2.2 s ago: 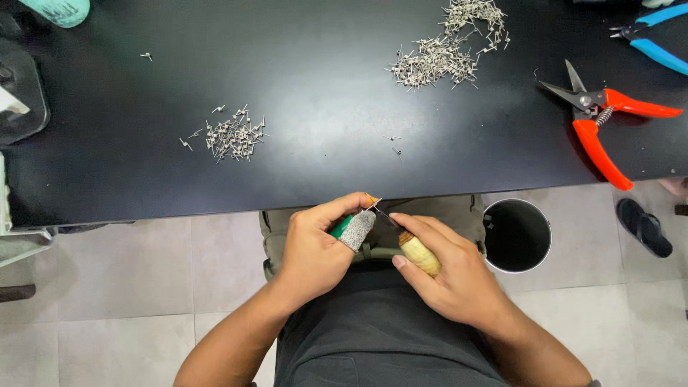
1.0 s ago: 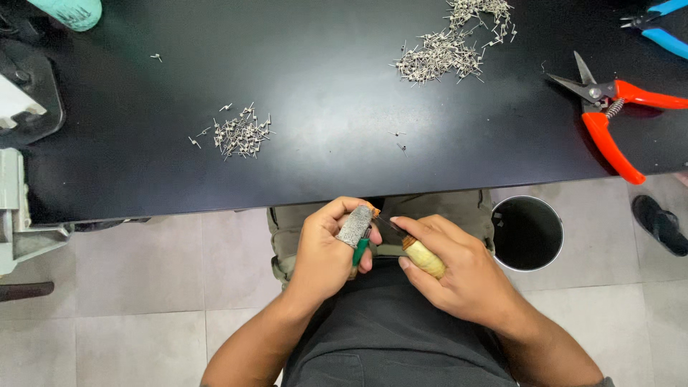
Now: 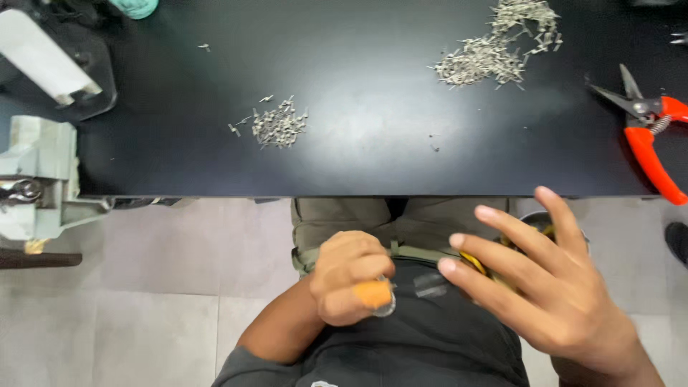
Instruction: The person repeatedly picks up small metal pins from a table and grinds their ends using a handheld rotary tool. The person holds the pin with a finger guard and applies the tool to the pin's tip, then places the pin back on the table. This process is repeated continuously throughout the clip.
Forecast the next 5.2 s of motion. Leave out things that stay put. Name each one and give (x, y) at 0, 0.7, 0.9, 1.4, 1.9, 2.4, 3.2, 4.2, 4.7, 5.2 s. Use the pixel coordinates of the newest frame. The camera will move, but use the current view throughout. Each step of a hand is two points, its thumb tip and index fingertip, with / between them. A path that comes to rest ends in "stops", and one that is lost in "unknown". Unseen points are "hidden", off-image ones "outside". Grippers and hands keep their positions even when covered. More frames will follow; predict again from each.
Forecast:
pliers with a padded yellowish handle: (469, 269) (454, 283) (456, 282) (443, 288) (472, 263) (522, 131) (544, 151) (452, 240) (446, 237) (441, 233)
green-handled pin holder: (377, 252) (385, 293) (384, 294) (376, 293) (304, 213) (258, 162) hidden (381, 216) (382, 217) hidden
small metal pin: hidden (392, 304) (388, 303) (383, 304) (367, 294) hidden hidden hidden hidden hidden
small metal pin: (431, 135) (431, 135) (431, 135) (431, 135) (431, 135) (431, 135) hidden (412, 195) (414, 199) (412, 189)
left hand: (384, 291)/(377, 289) (378, 289)/(375, 309) (377, 291)/(374, 307) (373, 300)/(361, 319) (365, 269)/(341, 309) (277, 133)/(263, 123) (405, 221)/(418, 204) (413, 213)/(418, 191) (408, 216)/(422, 191) (388, 198)/(410, 183)
right hand: (460, 276)/(449, 265) (458, 288)/(429, 277) (458, 289)/(437, 276) (453, 301)/(422, 281) (472, 271)/(456, 252) (478, 154)/(511, 102) (495, 177)/(513, 139) (431, 252)/(440, 207) (430, 246)/(434, 206) (427, 243)/(430, 203)

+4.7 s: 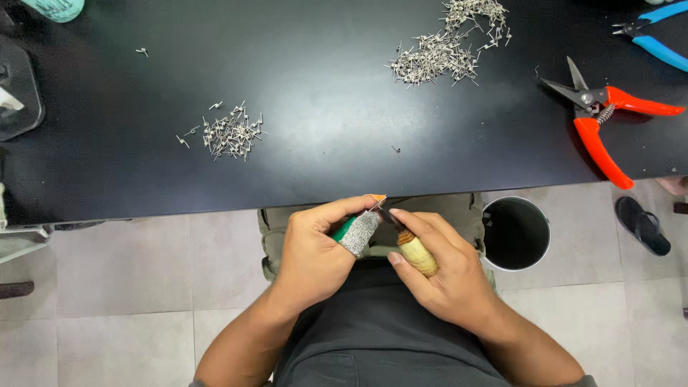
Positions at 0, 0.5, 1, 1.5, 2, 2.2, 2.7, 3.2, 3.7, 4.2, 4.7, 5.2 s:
green-handled pin holder: (343, 229) hidden hidden hidden (336, 224) (339, 228) (345, 226) (336, 232) (336, 226) (332, 234) (336, 232) (329, 227)
small metal pin: (377, 204) (373, 195) (371, 204) (373, 198) (369, 201) (372, 204) (370, 199) (364, 209) (371, 206) (365, 211) (372, 210) (365, 205)
left hand: (370, 225)/(382, 199) (347, 210)/(368, 193) (371, 215)/(373, 225) (331, 231)/(365, 199) (349, 224)/(369, 199) (355, 225)/(373, 205) (350, 219)/(362, 201) (363, 219)/(360, 199) (361, 209)/(366, 204) (359, 232)/(368, 212) (369, 229)/(376, 208) (356, 225)/(368, 207)
right hand: (395, 254)/(395, 212) (392, 250)/(391, 210) (387, 246)/(389, 211) (391, 256)/(390, 212) (393, 257)/(389, 215) (391, 256)/(388, 213) (393, 256)/(389, 213) (393, 257)/(386, 217) (394, 259)/(396, 214) (395, 267)/(391, 223) (392, 264)/(388, 221) (389, 266)/(385, 224)

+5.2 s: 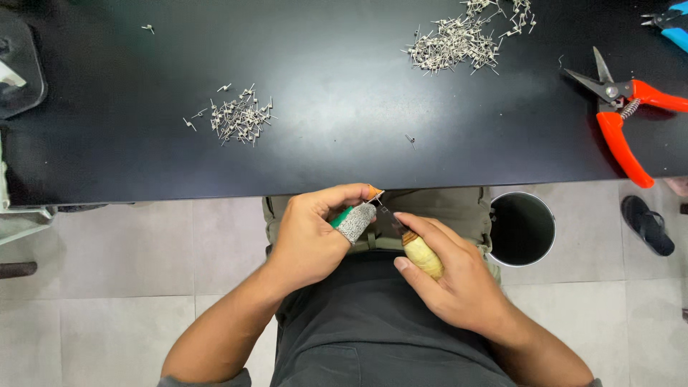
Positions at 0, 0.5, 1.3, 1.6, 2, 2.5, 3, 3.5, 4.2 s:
pliers with a padded yellowish handle: (413, 243) (414, 243) (423, 238) (423, 239) (420, 244) (427, 237) (436, 290) (433, 289) (457, 139)
green-handled pin holder: (341, 218) (342, 222) (356, 232) (361, 236) (368, 241) hidden hidden hidden (207, 159)
small metal pin: (378, 197) (379, 198) (386, 200) (389, 201) (382, 208) (380, 253) (376, 320) (374, 315) hidden
left hand: (369, 216)/(382, 199) (375, 215)/(380, 198) (367, 213)/(377, 205) (347, 222)/(376, 212) (373, 212)/(378, 211) (369, 229)/(373, 220) (361, 316)/(363, 309) (362, 307)/(355, 312) (225, 131)/(204, 112)
right hand: (400, 259)/(397, 216) (402, 263)/(396, 218) (410, 255)/(405, 210) (411, 256)/(403, 210) (409, 257)/(402, 215) (424, 243)/(413, 213) (437, 289)/(409, 289) (441, 294)/(409, 285) (440, 161)/(444, 131)

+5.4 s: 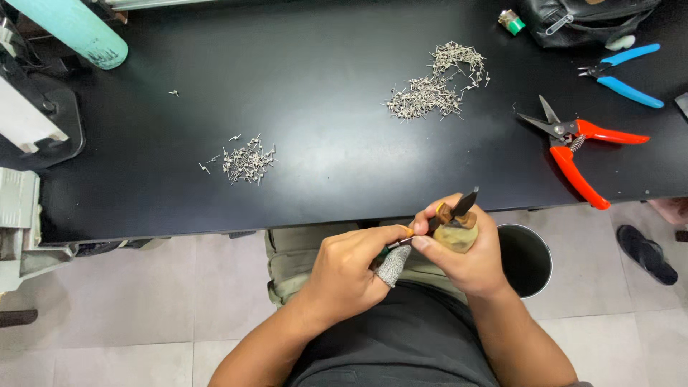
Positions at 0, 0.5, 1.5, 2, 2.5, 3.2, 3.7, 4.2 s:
pliers with a padded yellowish handle: (456, 224) (414, 253) (408, 253) (405, 253) (404, 257) (403, 261) (402, 263) (404, 269)
green-handled pin holder: (384, 253) (346, 239) stops
small metal pin: (412, 239) (376, 214) (375, 216) (375, 217) (377, 219) stops
left hand: (391, 251)/(405, 233) (375, 230)/(378, 211) (366, 224)/(374, 217) (360, 230)/(371, 216) (358, 234)/(372, 215) (344, 249)/(380, 227) (350, 246)/(377, 229) (356, 238)/(375, 225)
right hand: (417, 237)/(428, 219) (397, 269)/(400, 223) (397, 263)/(394, 226) (393, 266)/(389, 228) (393, 269)/(391, 229) (392, 273)/(391, 235) (390, 277)/(389, 237) (394, 283)/(392, 242)

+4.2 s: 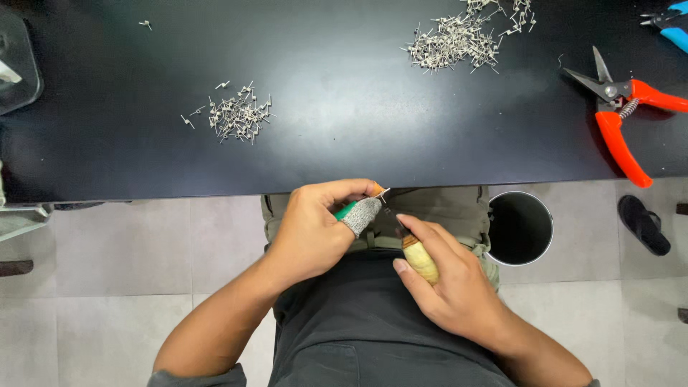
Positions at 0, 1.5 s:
pliers with a padded yellowish handle: (413, 247) (570, 91)
green-handled pin holder: (345, 211) (183, 78)
left hand: (361, 212)/(384, 198) (259, 99)/(199, 21)
right hand: (401, 262)/(401, 217) (551, 96)/(574, 63)

